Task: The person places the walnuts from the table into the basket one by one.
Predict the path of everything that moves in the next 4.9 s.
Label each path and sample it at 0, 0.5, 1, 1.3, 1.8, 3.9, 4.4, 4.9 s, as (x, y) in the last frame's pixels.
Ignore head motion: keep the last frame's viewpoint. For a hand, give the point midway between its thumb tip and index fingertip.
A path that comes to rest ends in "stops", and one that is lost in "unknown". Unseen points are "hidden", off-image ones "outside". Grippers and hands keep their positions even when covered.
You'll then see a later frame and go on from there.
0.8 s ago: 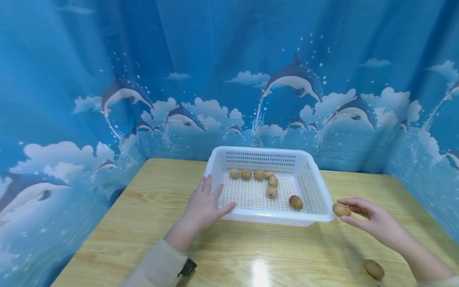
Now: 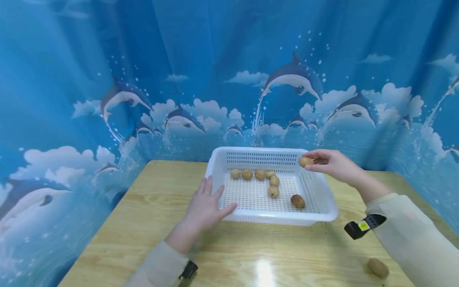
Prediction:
light brown walnut: (306, 162) (292, 152) (286, 162) (286, 164) (289, 180) stops
oval pale tan walnut: (378, 268) (378, 268) hidden hidden hidden (375, 267) (361, 234) (351, 215)
right hand: (304, 161) (290, 151) (284, 164) (284, 164) (285, 160) (368, 267) (359, 235) (348, 213)

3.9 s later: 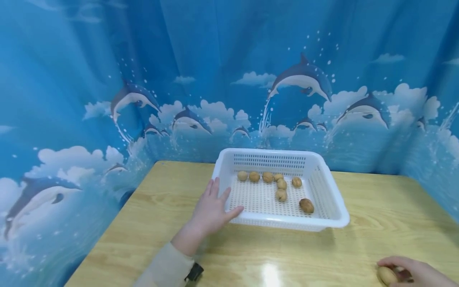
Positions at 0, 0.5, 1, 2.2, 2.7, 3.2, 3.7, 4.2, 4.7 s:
oval pale tan walnut: (387, 276) (372, 241) (362, 220) (324, 186) (308, 179) (281, 167) (256, 170) (242, 177) (232, 185)
right hand: (379, 275) (370, 241) (358, 218) (321, 184) (305, 178) (277, 167) (253, 171) (238, 178) unknown

